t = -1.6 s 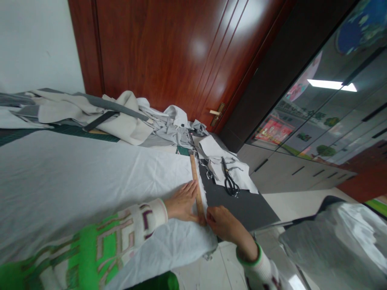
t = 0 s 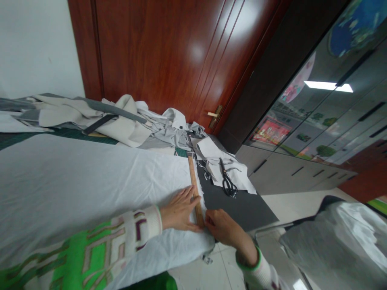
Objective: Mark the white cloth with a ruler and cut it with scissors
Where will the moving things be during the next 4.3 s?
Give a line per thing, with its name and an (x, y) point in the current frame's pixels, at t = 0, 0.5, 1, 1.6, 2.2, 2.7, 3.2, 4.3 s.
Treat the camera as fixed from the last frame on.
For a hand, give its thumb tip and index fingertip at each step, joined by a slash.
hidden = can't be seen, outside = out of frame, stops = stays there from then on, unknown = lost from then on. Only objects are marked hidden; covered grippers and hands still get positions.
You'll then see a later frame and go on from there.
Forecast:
wooden ruler: (195, 191) (192, 193) (191, 195) (191, 197) (191, 197) (183, 192) (179, 184) (118, 163)
left hand: (202, 235)/(200, 198) (198, 239)/(197, 203) (197, 246)/(196, 205) (197, 245)/(195, 206) (196, 245)/(195, 207) (180, 241)/(184, 208) (170, 206)/(177, 197) (106, 158)/(95, 164)
right hand: (208, 222)/(206, 226) (209, 221)/(207, 225) (209, 221)/(207, 225) (209, 226)/(207, 231) (214, 223)/(214, 228) (208, 212)/(209, 219) (208, 209)/(210, 215) (204, 203)/(205, 209)

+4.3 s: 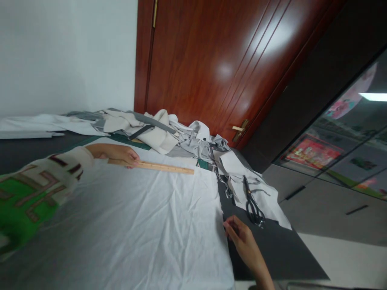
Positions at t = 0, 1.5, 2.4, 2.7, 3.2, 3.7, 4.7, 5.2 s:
wooden ruler: (151, 166) (166, 162) (159, 157) stops
left hand: (142, 160)/(134, 164) (151, 157)/(152, 154) (153, 161)/(153, 153) (163, 192)/(174, 180) (209, 188)/(211, 178) (212, 187)/(212, 178) outside/(212, 283) unknown
right hand: (225, 222)/(226, 230) (213, 183)/(213, 190) (223, 199)/(224, 205) (223, 193)/(225, 198) (214, 169)/(215, 170) (213, 168)/(215, 169) (260, 208)/(256, 205) (255, 208)/(261, 211)

